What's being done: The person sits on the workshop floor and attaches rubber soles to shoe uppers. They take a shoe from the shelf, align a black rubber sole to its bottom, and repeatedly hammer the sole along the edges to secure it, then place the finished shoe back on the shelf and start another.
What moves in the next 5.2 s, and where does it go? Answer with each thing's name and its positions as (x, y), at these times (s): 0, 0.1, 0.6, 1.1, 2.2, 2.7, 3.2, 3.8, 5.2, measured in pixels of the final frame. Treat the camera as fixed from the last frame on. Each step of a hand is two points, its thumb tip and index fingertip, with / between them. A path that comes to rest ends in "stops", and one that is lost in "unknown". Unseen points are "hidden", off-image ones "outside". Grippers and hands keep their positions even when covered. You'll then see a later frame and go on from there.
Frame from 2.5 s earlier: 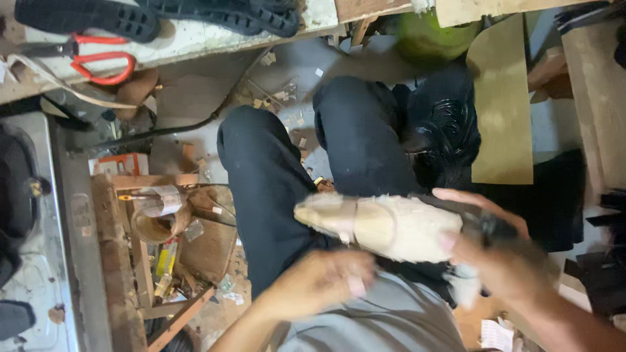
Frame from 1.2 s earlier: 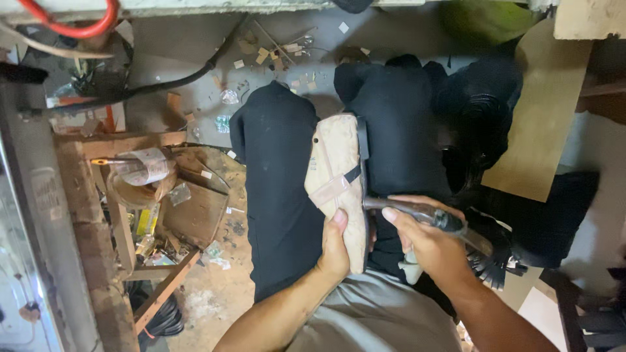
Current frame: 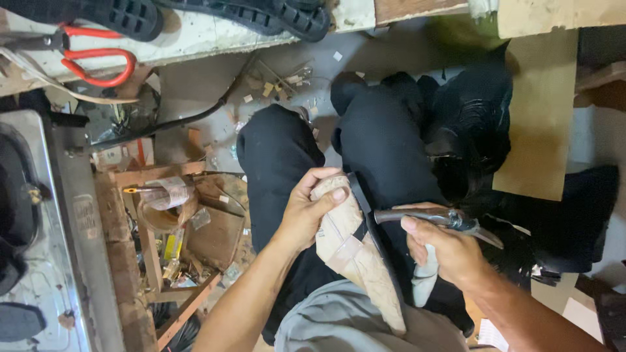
beige buckled shoe with black sole: (360, 249) (360, 247) (357, 242) (344, 228) (333, 203) (333, 199) (331, 272) (324, 291) (344, 205)
hammer with white wrapped handle: (432, 244) (428, 247) (430, 237) (425, 239) (427, 198) (424, 186) (444, 290) (424, 314) (437, 256)
left hand: (343, 194)/(339, 174) (346, 192)/(341, 175) (343, 189)/(341, 172) (344, 212)/(339, 178) (344, 202)/(343, 165) (346, 200)/(341, 162) (344, 312)/(332, 255) (340, 331)/(324, 282) (342, 233)/(348, 211)
right hand: (407, 226)/(395, 217) (401, 228)/(390, 219) (402, 218)/(385, 211) (405, 232)/(396, 216) (393, 198)/(377, 191) (388, 183)/(373, 180) (406, 292)/(385, 263) (384, 338)/(374, 253) (406, 246)/(396, 235)

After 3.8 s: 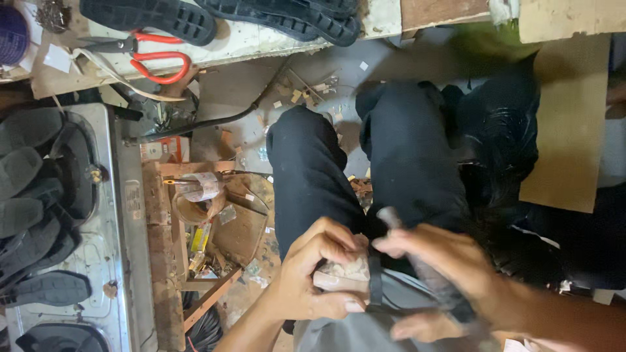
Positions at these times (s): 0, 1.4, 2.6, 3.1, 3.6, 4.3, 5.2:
beige buckled shoe with black sole: (348, 274) (367, 205) (347, 159) (352, 139) (355, 135) (357, 139) (375, 138)
hammer with white wrapped handle: (445, 298) (460, 256) (408, 236) (380, 174) (390, 180) (407, 169) (415, 180)
left hand: (363, 311)/(348, 266) (365, 230)/(371, 212) (315, 199)/(299, 157) (310, 159)/(300, 143) (311, 146)/(303, 134) (342, 172)/(332, 113) (358, 169)/(338, 129)
right hand: (405, 321)/(398, 238) (429, 245)/(418, 235) (401, 246)/(398, 227) (379, 194)/(381, 167) (379, 197)/(382, 181) (402, 190)/(411, 166) (416, 204)/(422, 182)

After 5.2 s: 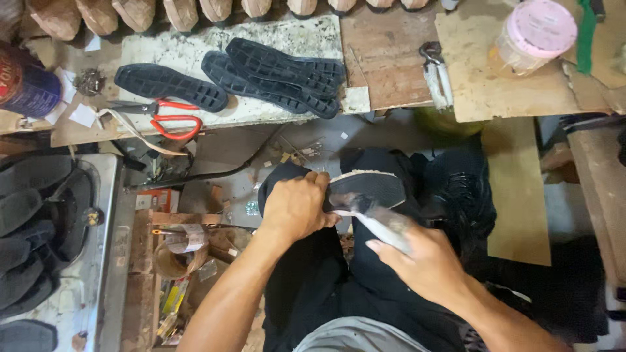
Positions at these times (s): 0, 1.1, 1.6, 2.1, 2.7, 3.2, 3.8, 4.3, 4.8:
beige buckled shoe with black sole: (350, 194) (347, 196) (347, 194) (344, 193) (338, 187) (338, 185) (336, 202) (337, 209) (361, 234)
hammer with white wrapped handle: (383, 229) (431, 220) (425, 230) (397, 223) (376, 230) (371, 216) (412, 93) stops
left hand: (336, 219)/(320, 186) (336, 226)/(321, 182) (338, 222)/(322, 184) (306, 224)/(295, 171) (310, 215)/(292, 178) (309, 213)/(290, 179) (304, 220)/(293, 192) (311, 236)/(295, 206) (315, 263)/(314, 233)
right hand: (385, 249)/(390, 230) (425, 244)/(439, 237) (421, 258)/(428, 257) (394, 243)/(399, 224) (361, 251)/(362, 233) (369, 244)/(373, 223) (405, 123)/(413, 93) (384, 148)/(385, 125) (389, 197)/(389, 180)

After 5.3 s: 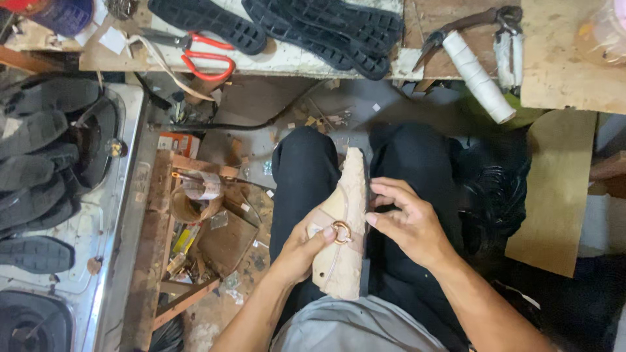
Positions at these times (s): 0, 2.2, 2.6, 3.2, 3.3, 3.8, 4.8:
beige buckled shoe with black sole: (342, 227) hidden (301, 119) hidden hidden outside outside

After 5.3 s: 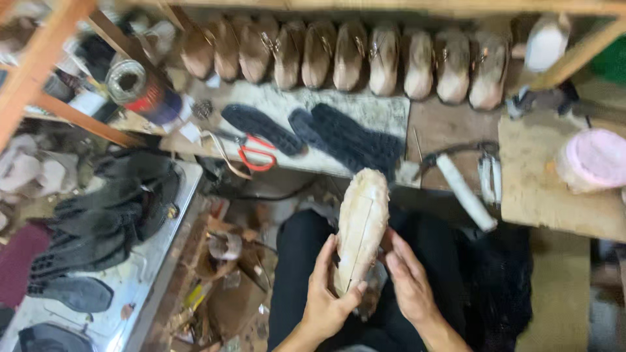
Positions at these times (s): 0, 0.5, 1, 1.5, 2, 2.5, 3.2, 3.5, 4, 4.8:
beige fuzzy shoe upper on a last: (360, 233) (370, 295) (355, 328) (338, 283) (340, 289) (341, 290) (353, 314) (352, 306) (356, 321) (354, 328)
black rubber sole: (357, 132) (357, 132) (357, 132) hidden hidden hidden (345, 122) (361, 108) (406, 326) (368, 346)
left hand: (361, 283)/(333, 235) (354, 328)/(340, 278) (335, 280)/(346, 276) (312, 243)/(318, 235) (309, 246)/(317, 239) (309, 260)/(315, 248) (337, 263)/(346, 251) (330, 255)/(344, 248) (306, 278)/(337, 262) (342, 316)/(347, 285)
right hand: (389, 253)/(382, 233) (387, 302)/(380, 273) (372, 326)/(362, 302) outside/(375, 307) outside/(376, 315) outside/(376, 319) (350, 149)/(352, 131) (365, 128)/(365, 113) (411, 331)/(400, 319) (376, 349)/(369, 348)

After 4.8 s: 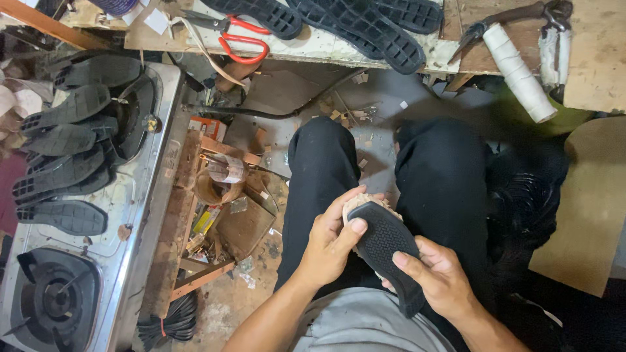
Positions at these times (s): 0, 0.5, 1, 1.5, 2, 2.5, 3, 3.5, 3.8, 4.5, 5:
beige fuzzy shoe upper on a last: (374, 235) (368, 248) (351, 258) (354, 266) (363, 268) (364, 267) (392, 198) (400, 194) (400, 190) (395, 212) (382, 220)
black rubber sole: (386, 254) (376, 267) (349, 280) (346, 286) (352, 288) (356, 288) (391, 231) (393, 234) (394, 229) (393, 247) (382, 253)
left hand: (361, 220)/(366, 189) (347, 230)/(355, 211) (329, 258)/(333, 242) (317, 264)/(321, 251) (342, 274)/(343, 257) (350, 277)/(349, 260) (371, 238)/(370, 220) (396, 203)/(388, 187) (394, 196)/(384, 184) (403, 224)/(406, 183) (387, 239)/(384, 202)
right hand: (398, 256)/(388, 256) (388, 274)/(381, 272) (361, 288)/(361, 287) (379, 305)/(384, 298) (377, 297)/(386, 296) (382, 295)/(388, 290) (413, 215)/(418, 195) (413, 217)/(420, 201) (413, 214)/(420, 201) (411, 239)/(418, 222) (386, 260)/(406, 246)

